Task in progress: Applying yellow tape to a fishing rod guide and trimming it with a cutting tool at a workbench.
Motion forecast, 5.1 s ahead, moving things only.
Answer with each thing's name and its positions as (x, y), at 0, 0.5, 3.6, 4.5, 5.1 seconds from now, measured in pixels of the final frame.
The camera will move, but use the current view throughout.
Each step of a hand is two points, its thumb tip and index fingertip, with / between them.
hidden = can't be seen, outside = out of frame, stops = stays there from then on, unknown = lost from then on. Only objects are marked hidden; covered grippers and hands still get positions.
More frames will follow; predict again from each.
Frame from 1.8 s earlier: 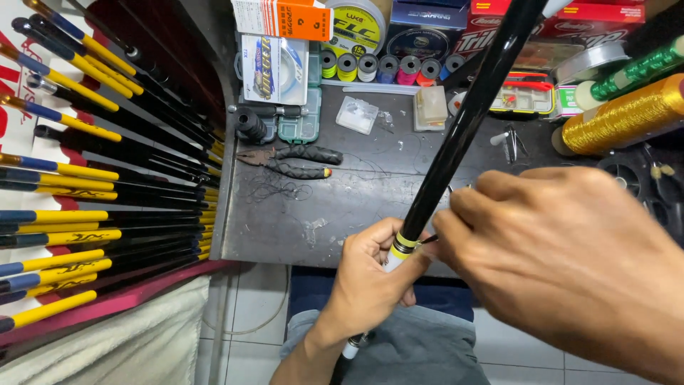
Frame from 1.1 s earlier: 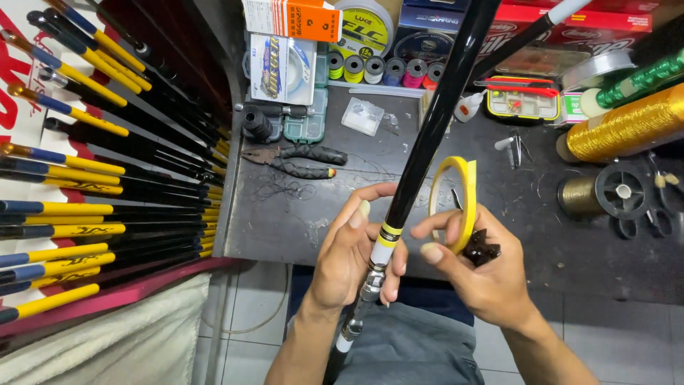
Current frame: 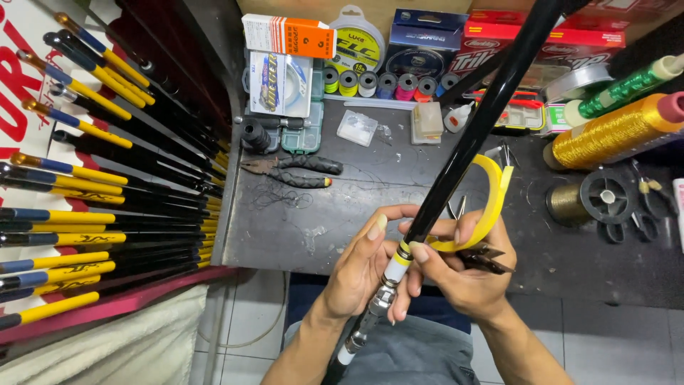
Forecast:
black telescopic fishing rod: (447, 182) (432, 235) (418, 258) (426, 236) (404, 247)
roll of yellow tape: (472, 203) (522, 166) (467, 206) (505, 204) (510, 193)
black thread snips: (483, 258) (543, 213) (483, 265) (538, 249) (553, 253)
left hand: (379, 226)/(422, 215) (347, 281)/(385, 272) (373, 258)/(368, 236) (466, 223)/(464, 208) (445, 219)/(443, 213)
right hand: (423, 249)/(461, 242) (498, 186)/(512, 195) (440, 249)/(464, 246) (508, 225)/(490, 236) (532, 228)/(496, 217)

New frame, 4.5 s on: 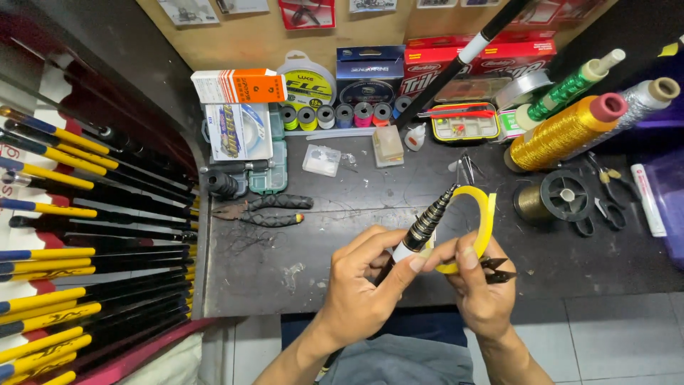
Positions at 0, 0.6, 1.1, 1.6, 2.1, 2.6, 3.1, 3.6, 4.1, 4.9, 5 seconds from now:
black telescopic fishing rod: (383, 276) (366, 288) (361, 290) (361, 300) (363, 298) (365, 296) (371, 293) (371, 292) (360, 289) (356, 298) (355, 299)
roll of yellow tape: (460, 229) (459, 220) (435, 249) (430, 244) (440, 254) (441, 256) (444, 256) (444, 257) (442, 248) (443, 225) (442, 223)
black thread snips: (496, 271) (505, 277) (503, 267) (486, 260) (463, 242) (458, 240) (459, 237) (459, 238) (500, 288) (476, 260) (473, 259)
left hand: (418, 259)/(416, 242) (400, 255)/(400, 247) (391, 250)/(385, 251) (394, 260)/(398, 249) (384, 245)/(401, 261) (382, 239)/(400, 268) (391, 243)/(401, 266) (396, 244)/(407, 263) (375, 236)/(391, 268) (374, 239)/(396, 275) (371, 239)/(397, 275)
right hand: (464, 250)/(451, 261) (480, 256)/(452, 243) (468, 240)/(453, 223) (446, 254)/(438, 239) (425, 254)/(423, 248) (421, 258)/(413, 252) (428, 252)/(419, 252) (424, 252)/(417, 251) (457, 273)/(465, 286) (431, 239)/(468, 264) (428, 239)/(464, 263)

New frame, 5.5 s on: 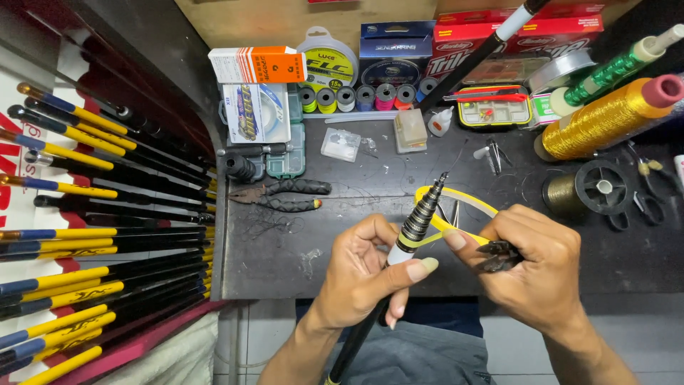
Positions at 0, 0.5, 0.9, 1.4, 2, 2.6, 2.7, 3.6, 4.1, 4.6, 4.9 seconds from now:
black telescopic fishing rod: (378, 299) (382, 300) (384, 301) (381, 306) (389, 307) (385, 282) (385, 282) (390, 285) (388, 286) (395, 289) (384, 286)
roll of yellow tape: (460, 217) (456, 217) (456, 221) (456, 221) (451, 224) (443, 235) (451, 234) (448, 240) (440, 256) (414, 241) (452, 282)
black thread snips: (498, 256) (494, 258) (501, 259) (499, 263) (494, 273) (491, 281) (492, 287) (485, 288) (482, 248) (448, 222) (492, 249)
left hand: (425, 267)/(394, 257) (414, 257)/(425, 261) (421, 264)/(408, 255) (425, 271)/(417, 247) (416, 265)/(434, 261) (421, 256)/(415, 276) (419, 252)/(417, 267) (433, 262)/(429, 261) (434, 263)/(437, 255) (444, 271)/(433, 274) (433, 267)/(430, 267)
right hand: (450, 231)/(488, 259) (447, 233)/(485, 259) (451, 233)/(489, 261) (452, 235)/(485, 262) (447, 242)/(479, 268) (448, 257)/(473, 275) (453, 257)/(475, 274) (450, 262)/(469, 278) (477, 279)/(475, 228) (452, 271)/(459, 243) (471, 286)/(474, 227)

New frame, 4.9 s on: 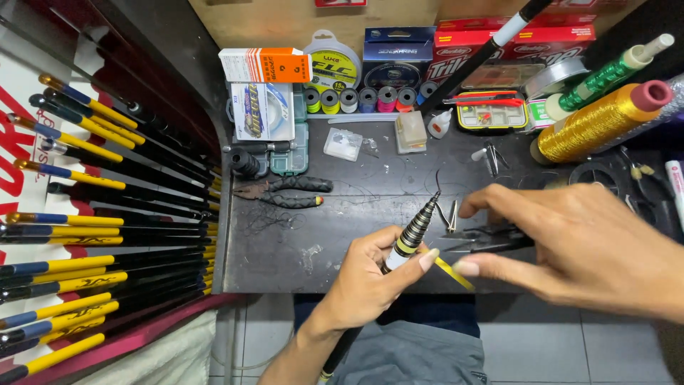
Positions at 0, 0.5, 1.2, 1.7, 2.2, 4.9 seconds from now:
black telescopic fishing rod: (384, 274) (383, 270) (404, 269) (399, 264) (410, 259) (382, 253)
roll of yellow tape: (449, 269) (449, 239) (468, 199) (453, 198) (452, 200) (459, 163)
black thread snips: (487, 238) (501, 251) (511, 233) (489, 226) (488, 221) (510, 208)
left hand: (431, 255)/(428, 256) (423, 258)/(413, 238) (435, 266)/(431, 245) (423, 261)/(414, 252) (422, 261)/(428, 233) unknown
right hand: (467, 273)/(470, 218) (472, 254)/(474, 276) (455, 245)/(478, 237) (433, 233)/(461, 231) (436, 228)/(463, 227) (429, 218)/(469, 209)

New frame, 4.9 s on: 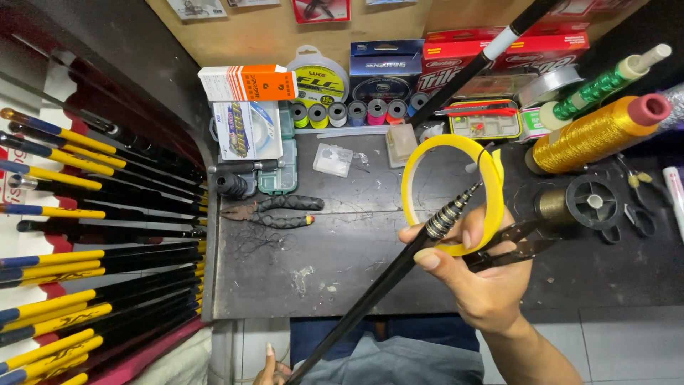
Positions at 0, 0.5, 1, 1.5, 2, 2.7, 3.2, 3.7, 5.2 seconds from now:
black telescopic fishing rod: (374, 293) (356, 298) (355, 302) (355, 310) (367, 284) (371, 226) (390, 227) (400, 230) (416, 234)
roll of yellow tape: (453, 195) (427, 204) (420, 211) (421, 219) (430, 221) (445, 210) (455, 212) (457, 207) (500, 227)
black thread snips: (509, 245) (474, 254) (467, 258) (468, 272) (488, 266) (528, 238) (542, 241) (547, 221) (513, 197)
right hand: (423, 253)/(465, 245) (394, 268)/(439, 255) (389, 275)/(433, 261) (387, 287)/(430, 271) (451, 256)/(443, 274) (491, 206)/(476, 181) (501, 209)/(489, 190) (489, 225)/(481, 211) (473, 222)/(472, 239)

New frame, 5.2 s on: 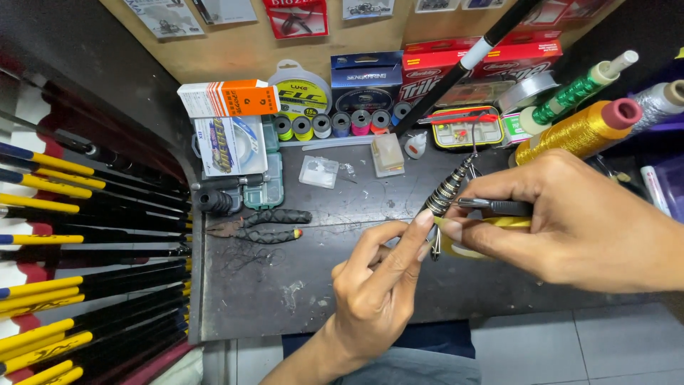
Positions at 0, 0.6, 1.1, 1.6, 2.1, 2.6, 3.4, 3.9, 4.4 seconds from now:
black telescopic fishing rod: (400, 246) (402, 245) (395, 247) (393, 248) (387, 255) (387, 260) (390, 261) (396, 272) (394, 269)
roll of yellow tape: (483, 235) (482, 237) (486, 236) (488, 210) (474, 198) (464, 195) (455, 195) (455, 199) (453, 202)
black thread snips: (494, 205) (493, 208) (533, 266) (539, 270) (511, 247) (501, 243) (496, 241) (498, 252) (499, 255)
left hand: (422, 243)/(424, 218) (426, 244)/(426, 219) (416, 241)/(413, 216) (412, 240)/(409, 218) (408, 249)/(403, 223) (405, 253)/(398, 218) (409, 258)/(407, 226) (408, 249)/(426, 256) (421, 263)/(411, 257)
right hand: (456, 231)/(456, 248) (455, 233)/(449, 245) (480, 260)/(494, 262) (481, 232)/(523, 260) (464, 215)/(505, 245) (456, 210)/(489, 238) (451, 209)/(486, 237) (449, 218)/(488, 246) (448, 225)/(480, 249)

